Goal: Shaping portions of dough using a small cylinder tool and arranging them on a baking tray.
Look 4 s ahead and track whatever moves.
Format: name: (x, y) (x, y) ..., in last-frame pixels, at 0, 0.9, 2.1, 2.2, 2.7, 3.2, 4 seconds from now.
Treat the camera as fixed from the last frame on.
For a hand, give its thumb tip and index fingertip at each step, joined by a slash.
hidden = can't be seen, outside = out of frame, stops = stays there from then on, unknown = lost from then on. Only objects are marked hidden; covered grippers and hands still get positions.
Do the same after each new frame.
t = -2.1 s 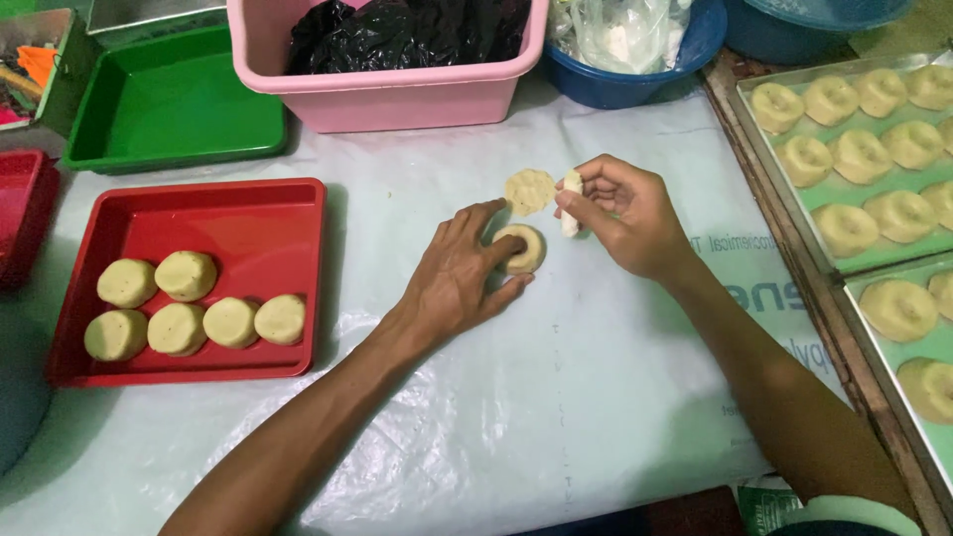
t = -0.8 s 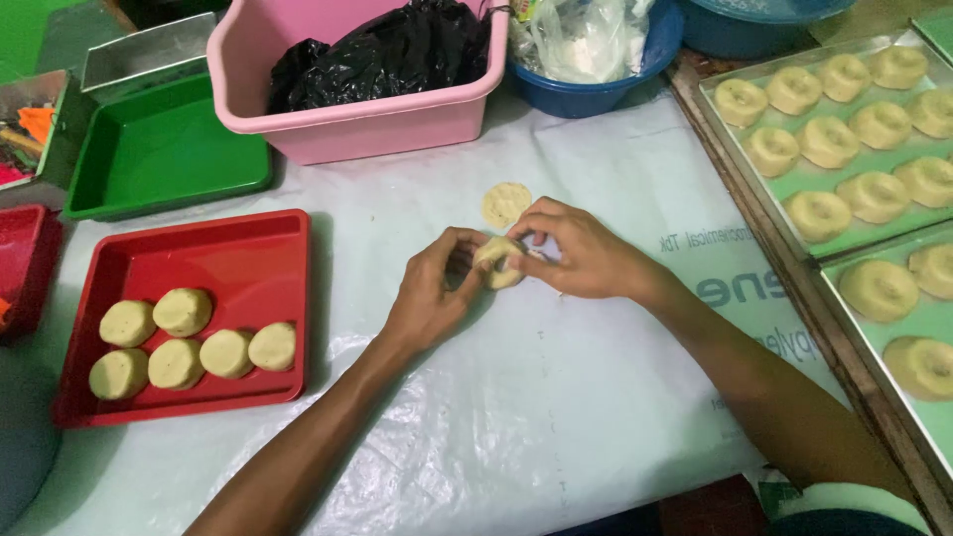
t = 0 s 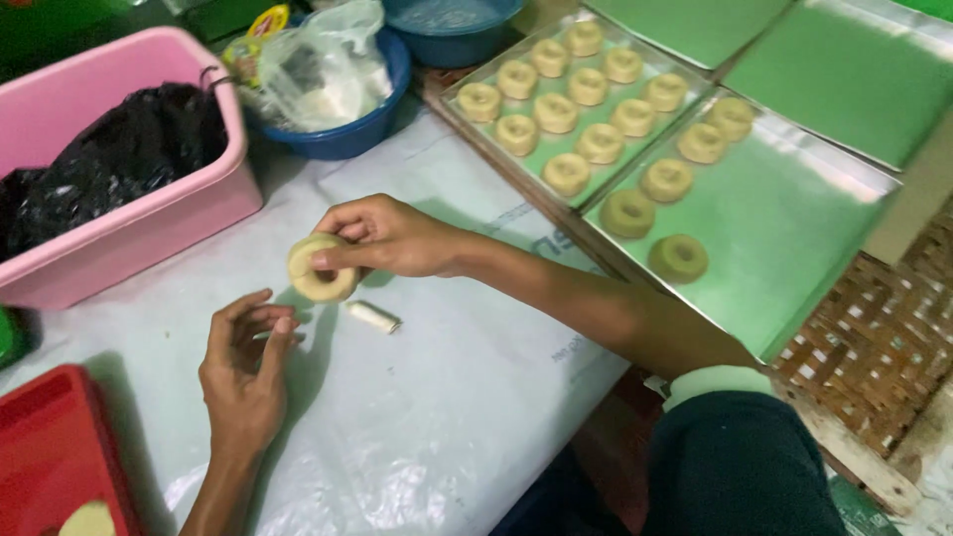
ring-shaped dough piece: (323, 268) (409, 221) (722, 205) (724, 203) (724, 210) (724, 210) hidden
left hand: (286, 322)/(266, 295) (326, 332)/(336, 320) (333, 342)/(337, 324) (333, 344)/(336, 324) (332, 342)/(334, 320) (339, 340)/(338, 321) (351, 348)/(354, 334)
right hand: (319, 262)/(307, 256) (413, 206)/(406, 215) (727, 197)/(729, 195) (732, 196)/(732, 185) (758, 180)/(746, 177) (588, 227)/(575, 221) (129, 516)/(111, 515)

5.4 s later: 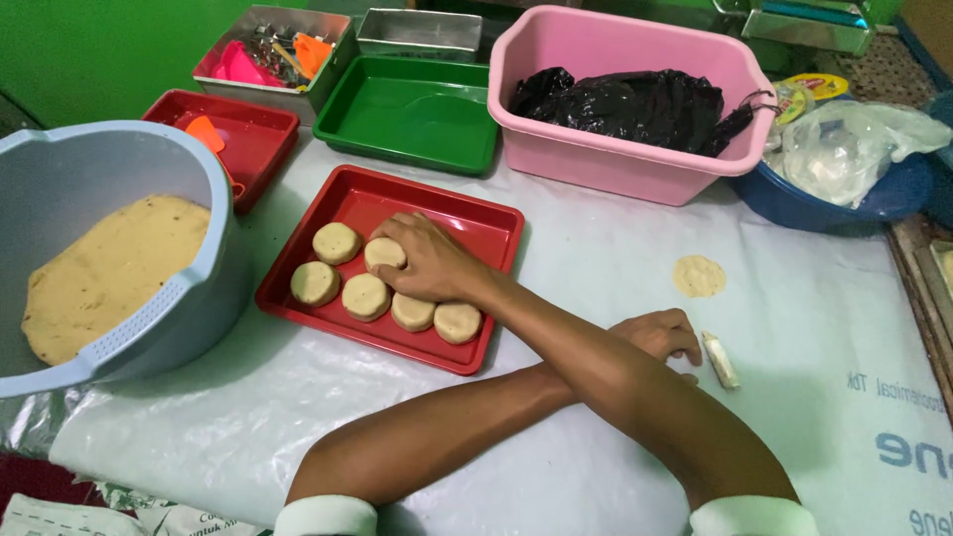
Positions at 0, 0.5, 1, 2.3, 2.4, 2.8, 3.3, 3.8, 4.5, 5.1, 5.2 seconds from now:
small white cylinder tool: (719, 360) (719, 360) (719, 360) (719, 360) (719, 360) (719, 360) (725, 336) (723, 303) (688, 289) (665, 271) (673, 277)
thick round dough portion: (386, 256) (405, 267) (485, 236) (688, 290) (692, 286) (685, 287) (691, 304) (706, 328) stops
tiny dough plug: hidden hidden hidden hidden hidden hidden hidden hidden (716, 274) (732, 259) (721, 260)
left hand: (693, 385)/(692, 363) (685, 385)/(701, 365) (688, 376)/(700, 359) (680, 282)/(652, 228) (688, 289)/(656, 229) (694, 318)/(685, 257) (687, 338)/(689, 281) (689, 356)/(703, 305) (694, 312)/(681, 302) (679, 289)/(660, 282) (683, 295)/(670, 282)
right hand: (376, 272)/(377, 242) (398, 282)/(386, 257) (480, 235)/(467, 198) (689, 292)/(674, 272) (694, 291)/(680, 273) (727, 291)/(723, 283) (715, 335)/(727, 326) (734, 300)/(709, 281) (712, 292)/(709, 270) (731, 268)/(730, 257) (720, 270)/(720, 260)

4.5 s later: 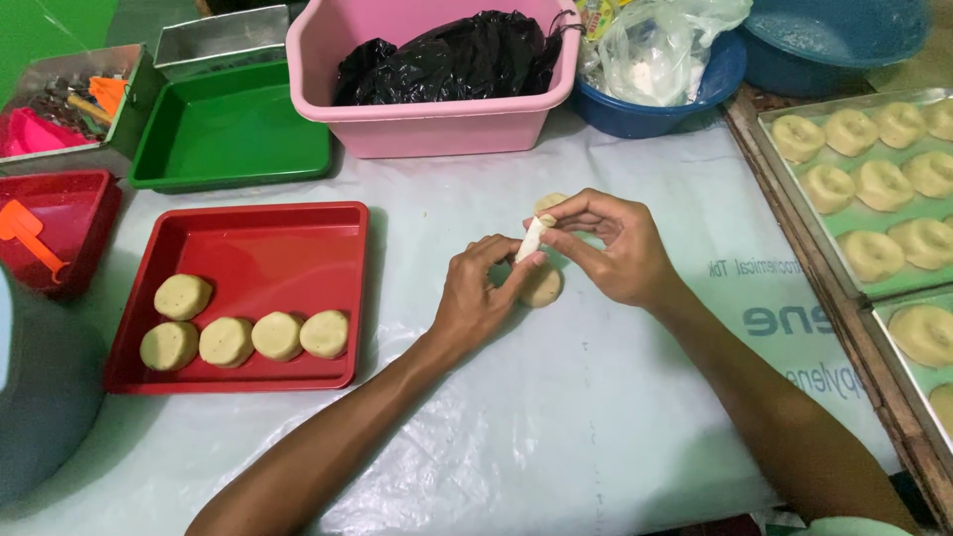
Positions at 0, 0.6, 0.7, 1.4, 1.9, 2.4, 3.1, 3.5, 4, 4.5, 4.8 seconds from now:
small white cylinder tool: (532, 241) (512, 229) (518, 233) (511, 228) (513, 228) (510, 227) (497, 223) (510, 240) stops
tiny dough plug: (546, 220) (567, 199) (564, 201) hidden hidden hidden hidden hidden hidden hidden hidden
left hand: (541, 263)/(532, 255) (524, 244)/(513, 240) (528, 249)/(519, 238) (518, 238)/(519, 220) (517, 238)/(521, 222) (515, 239)/(519, 223) (500, 226)/(502, 207) (507, 232)/(509, 211) (502, 233)/(523, 223) (507, 236)/(525, 236) (508, 238)/(525, 235)
right hand: (548, 239)/(540, 218) (568, 208)/(566, 197) (565, 211)/(565, 201) (569, 228)/(551, 211) (570, 244)/(552, 219) (584, 239)/(560, 216) (576, 240)/(542, 212) (564, 239)/(544, 212) (520, 272)/(509, 227) (527, 270)/(506, 233) (528, 265)/(509, 234)

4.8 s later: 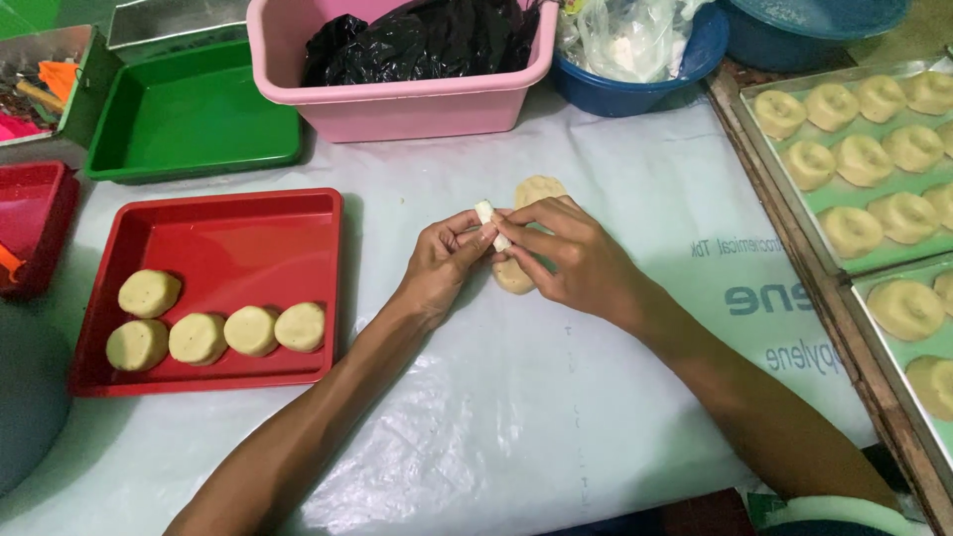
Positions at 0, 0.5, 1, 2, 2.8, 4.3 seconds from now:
small white cylinder tool: (493, 226) (489, 219) (478, 211) (497, 227) stops
left hand: (492, 226)/(509, 222) (490, 222)/(509, 212) (482, 215)/(495, 198) (505, 240)/(499, 206) (507, 241)/(497, 212) (505, 238)/(492, 216)
right hand: (512, 254)/(492, 222) (509, 248)/(491, 216) (513, 246)/(486, 209) (512, 227)/(515, 208) (545, 217)/(537, 205) (544, 234)/(518, 210)

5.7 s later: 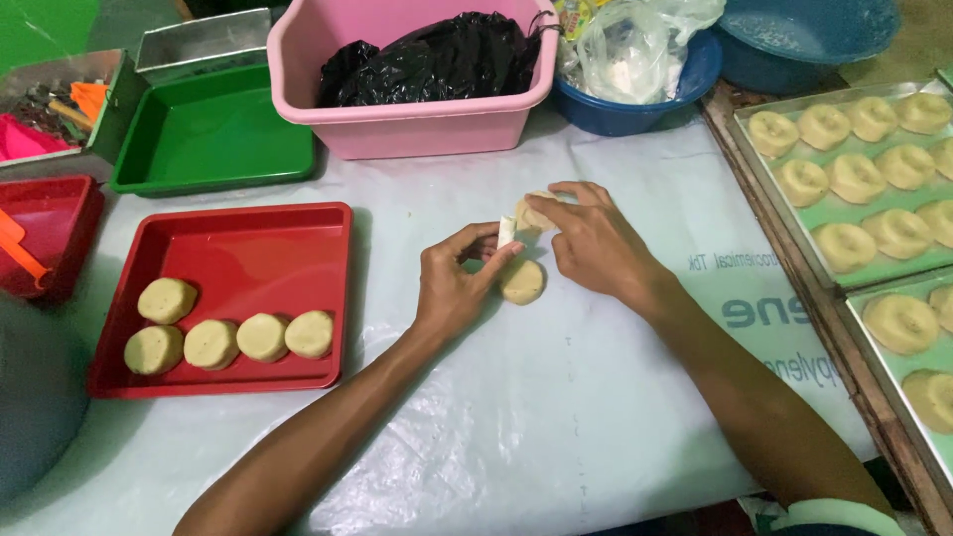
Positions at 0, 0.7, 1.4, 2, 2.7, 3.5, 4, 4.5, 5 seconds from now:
right hand: (566, 238)/(532, 198) (563, 226)/(546, 182) (575, 231)/(543, 195) (581, 227)/(548, 194) (572, 238)/(541, 209) (576, 227)/(543, 190) (569, 230)/(538, 194) (557, 233)/(522, 189) (543, 245)/(512, 201)

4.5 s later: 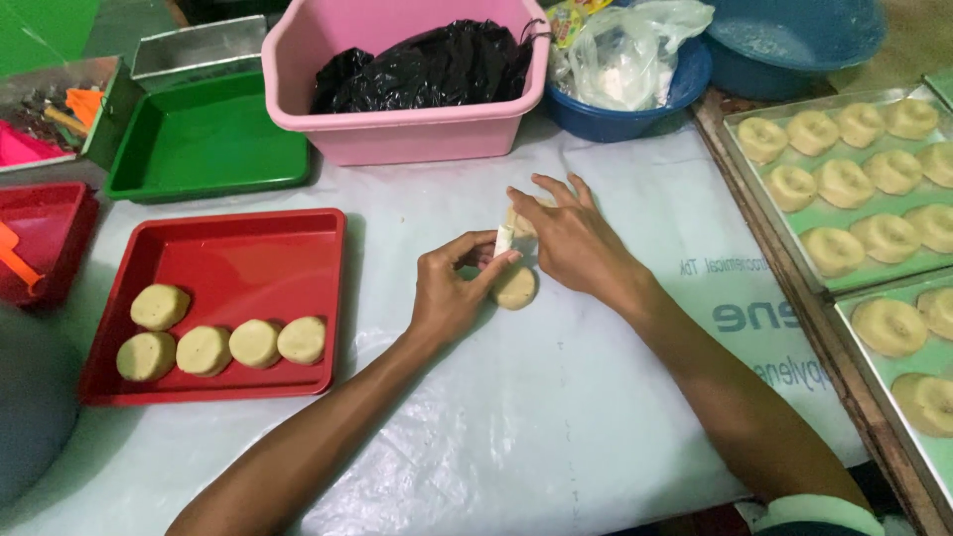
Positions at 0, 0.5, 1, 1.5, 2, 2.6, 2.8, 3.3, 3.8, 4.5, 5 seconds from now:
right hand: (551, 237)/(515, 194) (537, 249)/(505, 205) (548, 252)/(506, 216) (562, 250)/(517, 218) (565, 250)/(518, 221) (569, 244)/(526, 217) (566, 249)/(523, 226) (580, 253)/(537, 225) (578, 247)/(538, 222) (569, 241)/(533, 216) (555, 239)/(519, 201)

